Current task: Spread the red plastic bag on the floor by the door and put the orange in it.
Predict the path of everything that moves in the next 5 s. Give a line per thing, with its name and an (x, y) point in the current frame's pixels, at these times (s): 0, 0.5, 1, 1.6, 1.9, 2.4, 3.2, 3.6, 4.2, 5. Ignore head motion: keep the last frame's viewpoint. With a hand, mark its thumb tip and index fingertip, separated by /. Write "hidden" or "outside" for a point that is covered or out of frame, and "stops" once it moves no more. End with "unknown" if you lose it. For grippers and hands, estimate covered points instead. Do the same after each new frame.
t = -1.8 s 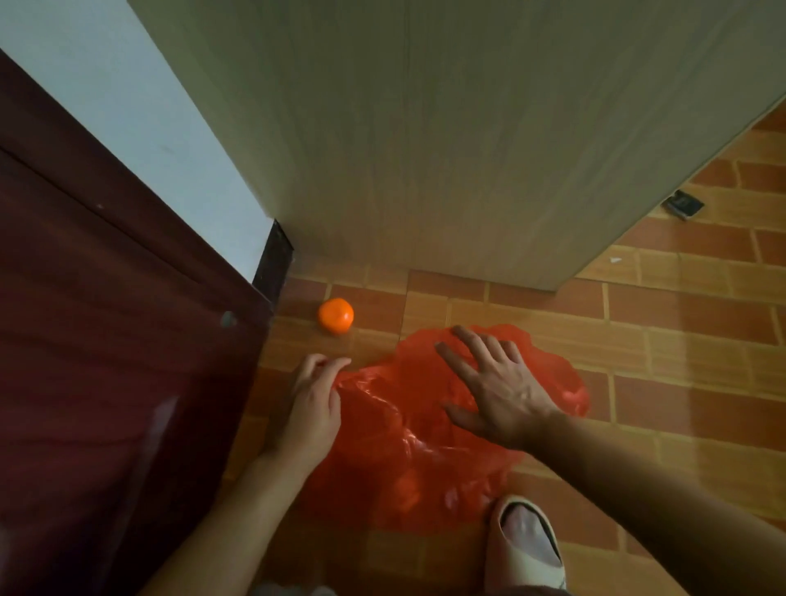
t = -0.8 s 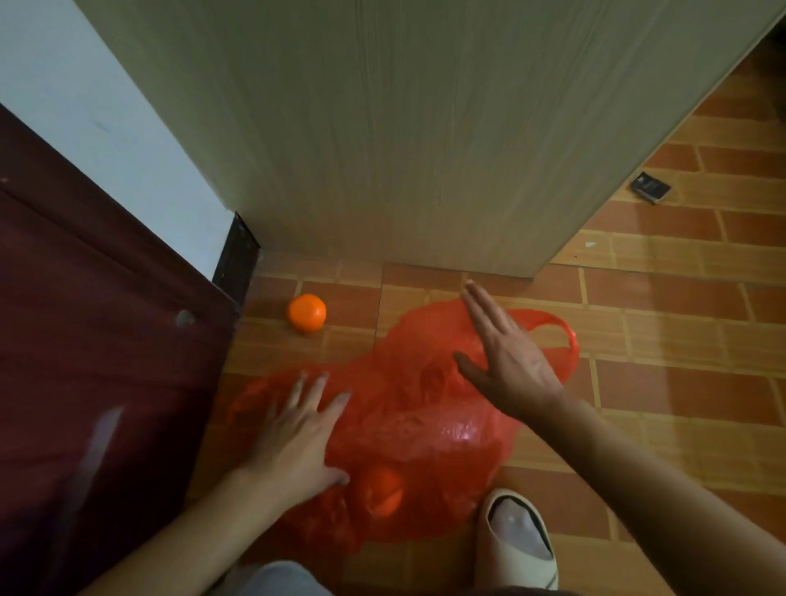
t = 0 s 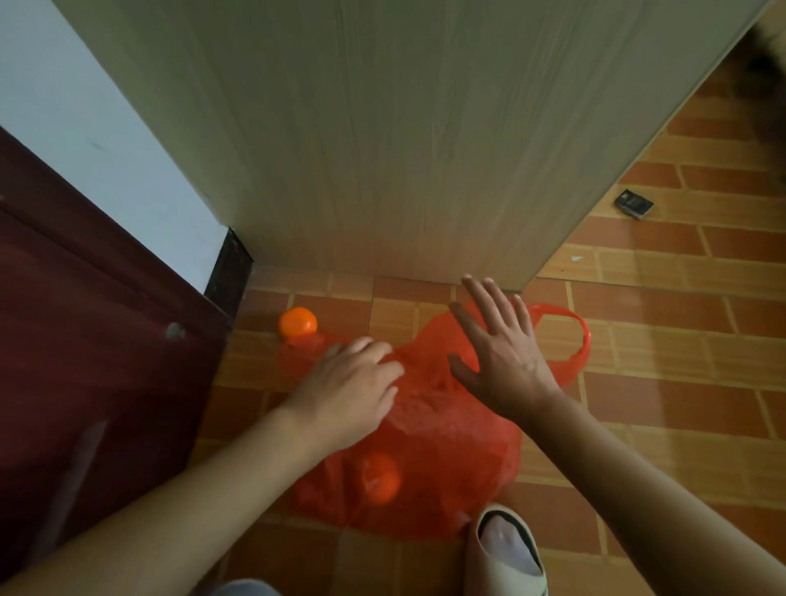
red plastic bag: (418, 430) (427, 419) (406, 431) (415, 442) (407, 424) (418, 438) (417, 436) (407, 450) (398, 458) (412, 456)
orange: (297, 324) (297, 324) (297, 324) (297, 324) (297, 324) (297, 324) (297, 324) (297, 324) (289, 338) (346, 348)
left hand: (395, 385)/(400, 372) (402, 475)/(407, 421) (339, 484)/(347, 487) (315, 449)/(329, 454) (316, 529)/(305, 525) (417, 434)/(425, 393) (384, 463)/(386, 405) (329, 415)/(323, 374) (233, 432)/(232, 400) (308, 403)/(309, 381)
right hand: (451, 356)/(455, 307) (440, 476)/(431, 415) (374, 395)/(359, 325) (413, 361)/(408, 361) (431, 328)/(425, 317) (419, 387)/(420, 329) (441, 460)/(446, 382) (366, 400)/(365, 334) (295, 364)/(268, 316) (352, 377)/(328, 325)

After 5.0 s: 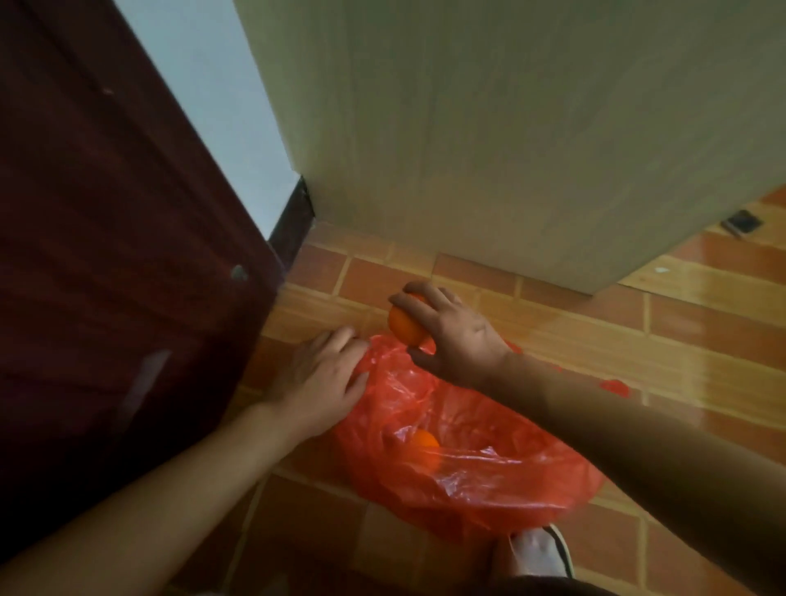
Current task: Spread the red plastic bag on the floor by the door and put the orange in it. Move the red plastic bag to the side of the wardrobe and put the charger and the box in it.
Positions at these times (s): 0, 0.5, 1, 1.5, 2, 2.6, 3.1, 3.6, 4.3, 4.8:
red plastic bag: (467, 449) (459, 428) (458, 434) (464, 431) (453, 431) (452, 416) (553, 461) hidden hidden hidden
orange: (409, 322) (428, 355) (446, 386) (464, 418) (464, 418) (461, 420) (562, 415) hidden hidden hidden
orange: (421, 451) (421, 451) (421, 451) (421, 451) (421, 451) (420, 459) (485, 478) hidden hidden hidden
left hand: (366, 372)/(366, 350) (431, 386)/(433, 354) (421, 403)/(424, 368) (409, 424)/(415, 382) (397, 388)/(399, 380) (426, 393)/(415, 399) (509, 497)/(498, 504) unknown
right hand: (412, 353)/(395, 295) (487, 443)/(457, 391) (466, 430)/(436, 397) (547, 407)/(573, 360) (595, 425)/(610, 380) (565, 409)/(553, 395) (770, 541)/(729, 502) unknown

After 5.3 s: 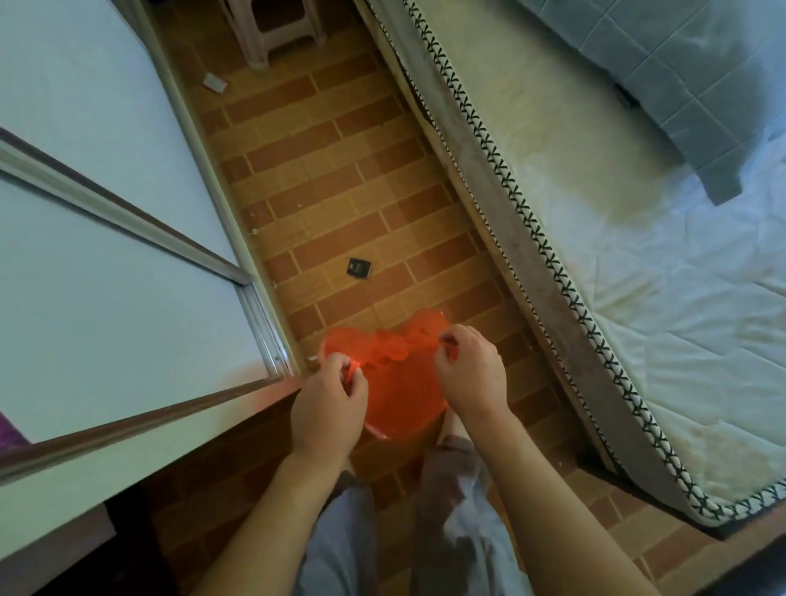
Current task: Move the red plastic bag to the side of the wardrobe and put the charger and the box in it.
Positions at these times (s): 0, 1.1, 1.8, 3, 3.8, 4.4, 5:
red plastic bag: (395, 379) (404, 315) (378, 292) (369, 299) (376, 300) (365, 325) (368, 322)
orange: (397, 350) (393, 303) hidden (386, 305) stops
orange: (372, 353) (376, 312) hidden (370, 316) stops
left hand: (358, 367)/(359, 374) (352, 327)/(348, 326) (344, 303)/(336, 293) (356, 277)/(352, 258) (351, 297)/(350, 296) (339, 366)/(335, 369) (361, 320)/(361, 310)
right hand: (445, 346)/(436, 341) (437, 268)/(428, 266) (399, 269)/(387, 257) (399, 270)/(374, 265) (387, 255)/(381, 251) (389, 315)/(368, 290) (382, 332)/(357, 309)

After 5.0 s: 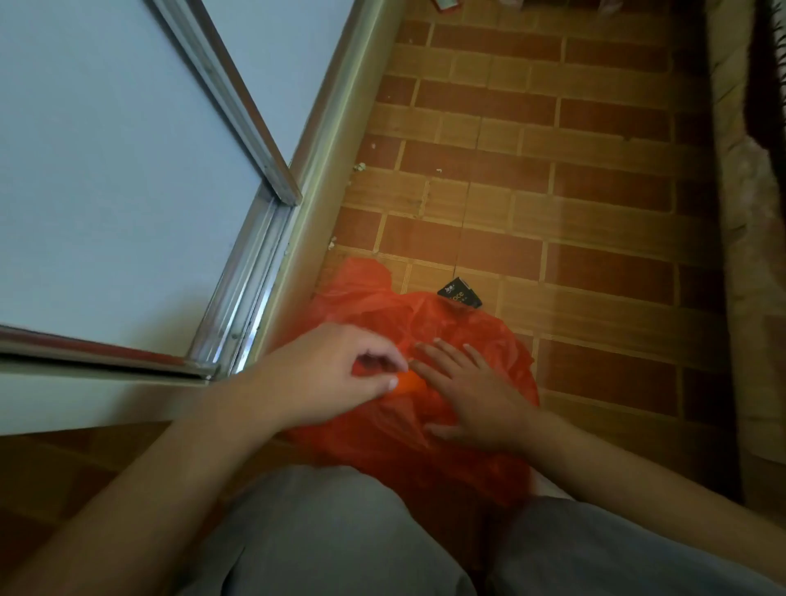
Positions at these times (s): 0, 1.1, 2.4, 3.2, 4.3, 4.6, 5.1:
red plastic bag: (411, 393) (422, 396) (460, 386) (447, 390) stops
small black box: (459, 295) (459, 295) (459, 295) (459, 295) (463, 282) (424, 314) (396, 402)
left hand: (399, 381)/(414, 360) (390, 429)/(417, 357) (413, 396)/(408, 320) (392, 403)/(382, 339) (356, 400)/(349, 345) (349, 389)/(345, 336) (338, 391)/(352, 340)
right hand: (423, 426)/(410, 355) (448, 431)/(434, 374) (472, 483)/(456, 435) (468, 348)/(461, 325) (454, 294)/(466, 270) (416, 332)/(419, 289) (404, 411)/(398, 389)

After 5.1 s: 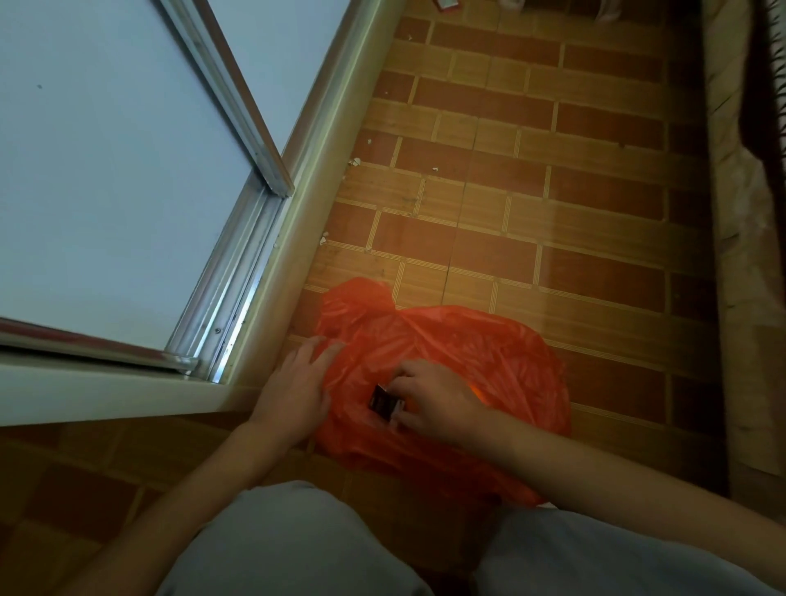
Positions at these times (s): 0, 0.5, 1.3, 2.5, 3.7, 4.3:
red plastic bag: (436, 393) (438, 393) (437, 394) (639, 309) hidden outside
orange: (476, 397) (476, 397) (476, 397) (605, 336) hidden outside
orange: (424, 392) (424, 392) (424, 392) (583, 275) hidden outside
small black box: (386, 403) (388, 408) (388, 408) (494, 314) hidden hidden
left hand: (326, 390)/(342, 339) (362, 372)/(368, 334) (383, 374)/(378, 356) (503, 215)/(506, 217) unknown
right hand: (393, 413)/(387, 390) (444, 398)/(439, 372) (517, 413)/(510, 370) (755, 306)/(731, 242) unknown

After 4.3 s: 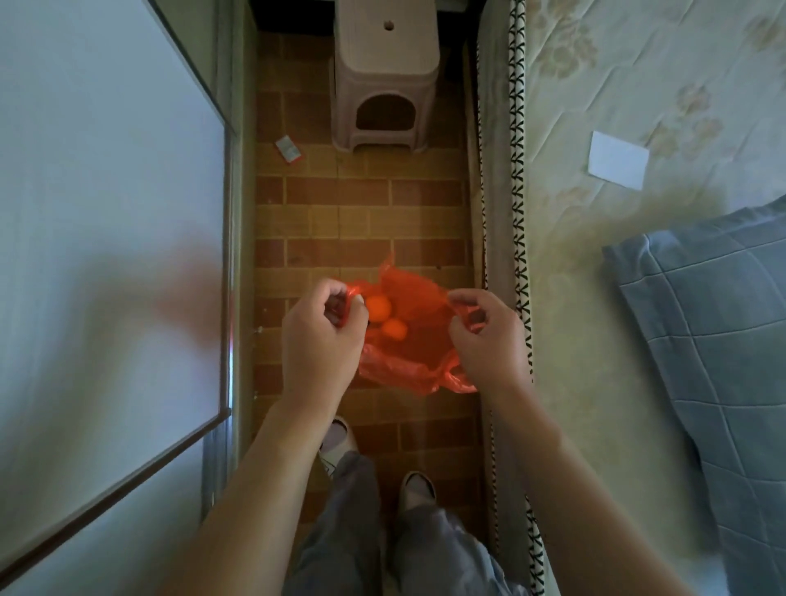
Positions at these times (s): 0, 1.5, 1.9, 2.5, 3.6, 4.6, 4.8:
red plastic bag: (408, 332) (343, 134) (342, 151) (335, 144) (338, 207) (328, 217) (328, 214)
orange: (394, 329) (352, 158) (351, 174) (346, 174) (357, 230) stops
orange: (377, 308) (335, 132) (333, 149) (329, 142) (344, 198) stops
small black box: hidden (321, 142) (318, 156) (314, 150) (328, 209) stops
left hand: (358, 296)/(358, 298) (299, 127)/(298, 126) (297, 142)/(293, 139) (291, 136)/(272, 103) (325, 185)/(326, 165) (303, 186)/(310, 172) (313, 186)/(320, 169)
right hand: (458, 320)/(449, 295) (390, 137)/(380, 118) (384, 151)/(379, 129) (384, 152)/(385, 123) (365, 168)/(360, 151) (372, 222)/(364, 183) (355, 217)/(346, 183)

